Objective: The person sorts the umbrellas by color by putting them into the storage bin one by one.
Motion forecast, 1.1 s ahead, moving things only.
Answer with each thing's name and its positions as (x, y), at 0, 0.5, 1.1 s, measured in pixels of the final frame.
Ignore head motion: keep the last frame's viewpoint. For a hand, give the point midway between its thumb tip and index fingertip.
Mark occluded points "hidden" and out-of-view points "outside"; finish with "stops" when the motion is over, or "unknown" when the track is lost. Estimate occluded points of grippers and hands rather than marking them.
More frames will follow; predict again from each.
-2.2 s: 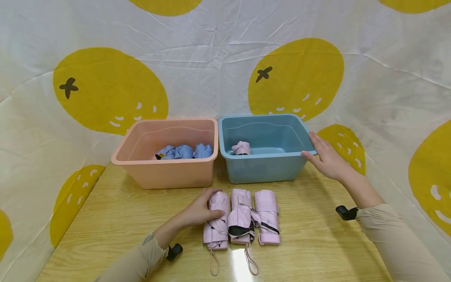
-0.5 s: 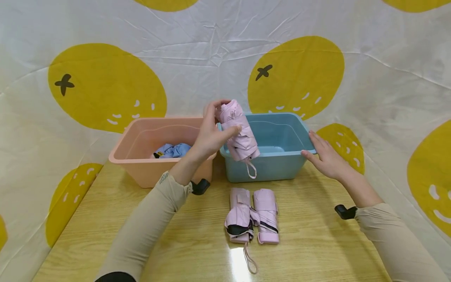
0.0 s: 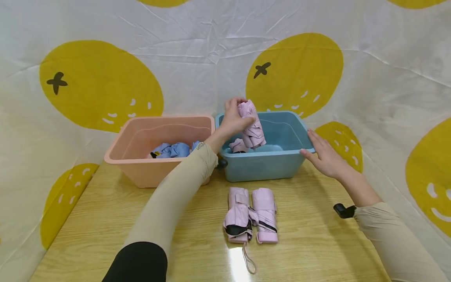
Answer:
folded pink umbrella: (252, 125) (255, 138) (256, 143)
left hand: (249, 109) (256, 129) (257, 139)

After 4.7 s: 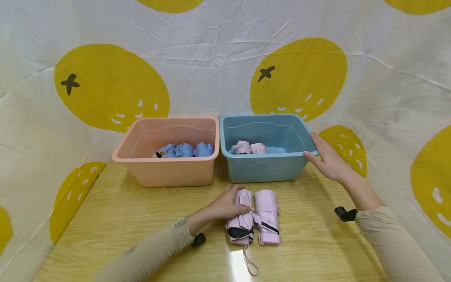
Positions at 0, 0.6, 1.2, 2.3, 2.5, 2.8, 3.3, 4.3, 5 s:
folded pink umbrella with black lining: (240, 216) (241, 212) (244, 178) (275, 126) (277, 133) (278, 142) (277, 146) (271, 148) (271, 148)
left hand: (247, 199) (249, 196) (244, 160) (276, 112) (278, 120) (280, 133) (278, 145) (281, 139) (260, 131)

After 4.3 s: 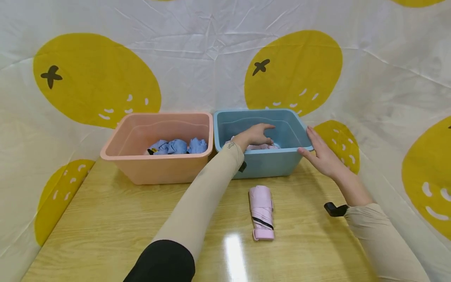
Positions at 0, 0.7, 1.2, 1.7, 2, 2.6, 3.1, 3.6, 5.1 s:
folded pink umbrella with black stripe: (261, 212) (261, 212) (261, 212) (261, 212) (262, 213) (266, 212) (277, 195) (298, 150) (277, 133)
left hand: (275, 134) (255, 126) (229, 142) (229, 148) stops
right hand: (305, 138) (310, 151) (286, 177) (263, 196) (257, 197) (263, 198) (278, 181) (303, 138) (280, 122)

